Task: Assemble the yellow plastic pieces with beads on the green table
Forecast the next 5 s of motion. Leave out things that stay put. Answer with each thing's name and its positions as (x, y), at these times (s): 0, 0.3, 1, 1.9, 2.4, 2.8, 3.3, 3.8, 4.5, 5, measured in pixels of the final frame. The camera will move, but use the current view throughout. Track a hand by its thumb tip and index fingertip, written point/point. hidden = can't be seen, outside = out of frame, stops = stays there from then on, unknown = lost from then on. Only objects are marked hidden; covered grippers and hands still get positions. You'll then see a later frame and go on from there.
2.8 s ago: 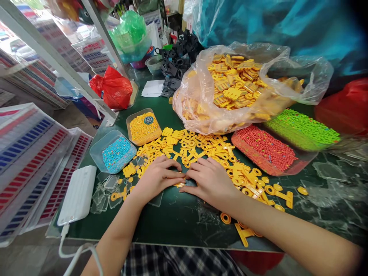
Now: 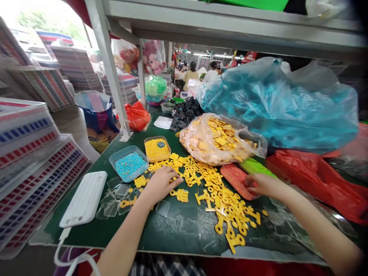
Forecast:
left hand: (182, 180)/(179, 182) (182, 179)/(179, 182) (183, 177)/(178, 179) (186, 178)/(178, 180) (185, 178)/(179, 181) (180, 183)/(178, 182) (182, 189)/(179, 189) stops
right hand: (249, 189)/(248, 190) (249, 189)/(245, 185) (247, 180)/(246, 181) (248, 182)/(243, 179) (245, 177)/(245, 181) (223, 189)/(220, 189) (183, 194)/(185, 195) (185, 193)/(186, 194) (186, 196)/(185, 196) (187, 197)/(182, 194)

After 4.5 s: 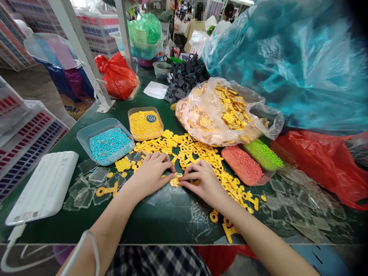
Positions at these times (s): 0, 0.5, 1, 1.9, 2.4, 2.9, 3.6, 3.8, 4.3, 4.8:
left hand: (176, 174)/(173, 174) (176, 174)/(173, 174) (176, 180)/(171, 180) (163, 200)/(160, 194) (167, 184)/(162, 186) (159, 189)/(155, 194) (181, 181)/(178, 183) (179, 174)/(176, 176) (182, 174)/(176, 170) (177, 172)/(174, 167)
right hand: (178, 183)/(177, 182) (179, 183)/(174, 180) (182, 177)/(180, 174) (183, 188)/(180, 183) (184, 190)/(181, 185) (184, 188)/(184, 176) (183, 186)/(185, 176) (187, 183)/(188, 171) (238, 232)/(225, 215) (254, 192)/(240, 179)

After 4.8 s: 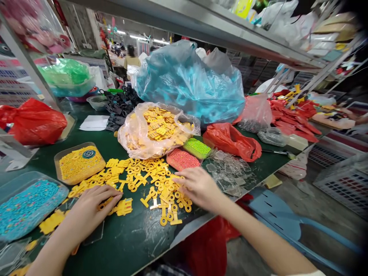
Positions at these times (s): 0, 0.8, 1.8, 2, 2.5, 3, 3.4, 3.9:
tray of green beads: (197, 148) (196, 147) (191, 152) (190, 153) stops
left hand: (121, 199)/(122, 196) (120, 197)/(121, 196) (120, 197)/(121, 199) (119, 198)/(121, 200) (122, 205)/(119, 208) (126, 210)/(119, 205) (130, 217)/(124, 207) (130, 200)/(130, 200)
right hand: (180, 186)/(174, 179) (197, 151)/(199, 148) (194, 143)/(195, 148) (176, 150)/(177, 152) (122, 219)/(125, 218) (126, 216)/(125, 215) (127, 216)/(122, 215) (136, 203)/(136, 202)

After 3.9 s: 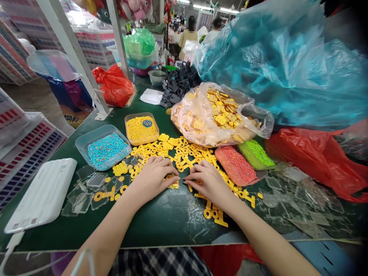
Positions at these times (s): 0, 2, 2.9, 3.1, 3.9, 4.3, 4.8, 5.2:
left hand: (180, 178)/(177, 177) (166, 168)/(163, 170) (170, 173)/(166, 175) (171, 174)/(167, 176) (174, 172)/(167, 173) stops
right hand: (184, 182)/(182, 181) (266, 146)/(260, 143) (209, 180)/(206, 175) (243, 183)/(239, 170) (290, 185)/(298, 176) (297, 191)/(284, 178) (306, 182)/(287, 185) (342, 144)/(342, 151)

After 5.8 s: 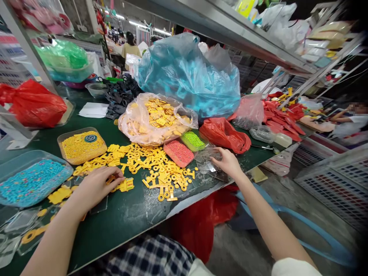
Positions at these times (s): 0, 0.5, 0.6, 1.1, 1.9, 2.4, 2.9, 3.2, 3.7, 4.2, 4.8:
yellow plastic piece with ring handle: (125, 185) (124, 185) (124, 186) (124, 186) (125, 187) (124, 187) (124, 187) (126, 186) (132, 189) hidden hidden
clear square plastic cover: (212, 164) (187, 167) (164, 171) (120, 160) (128, 186) (127, 186) (128, 186) (128, 187) (136, 188) hidden hidden
left hand: (126, 177)/(120, 180) (128, 174)/(124, 176) (130, 176)/(128, 172) (118, 167)/(126, 160) (129, 193)/(129, 181) (127, 193)/(127, 182) (126, 192)/(126, 182) (126, 192)/(126, 184) (133, 196)/(135, 181) (101, 166)/(103, 162) (111, 174)/(111, 175)
right hand: (212, 157)/(212, 150) (186, 171)/(192, 173) (164, 176)/(171, 177) (117, 164)/(121, 158) (134, 190)/(132, 180) (131, 191)/(132, 182) (132, 190)/(131, 182) (131, 192)/(131, 182) (127, 184)/(138, 189) (139, 122)/(138, 116) (124, 157)/(121, 153)

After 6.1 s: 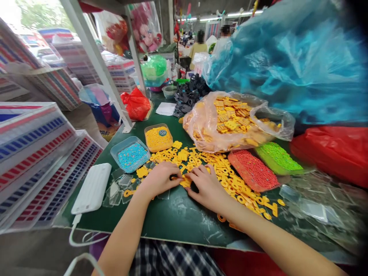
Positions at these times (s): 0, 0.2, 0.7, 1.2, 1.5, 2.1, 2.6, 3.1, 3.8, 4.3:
left hand: (181, 179)/(180, 182) (178, 181)/(181, 185) (181, 178)/(183, 181) (136, 147)/(136, 146) (143, 161)/(141, 156) (155, 148)/(152, 149) (192, 172)/(191, 173) (191, 166)/(190, 170) (181, 155)/(182, 154) (165, 143)/(162, 144)
right hand: (186, 186)/(185, 181) (190, 186)/(185, 182) (189, 185)/(187, 184) (186, 185)/(185, 187) (185, 183)/(185, 184) (188, 183)/(190, 173) stops

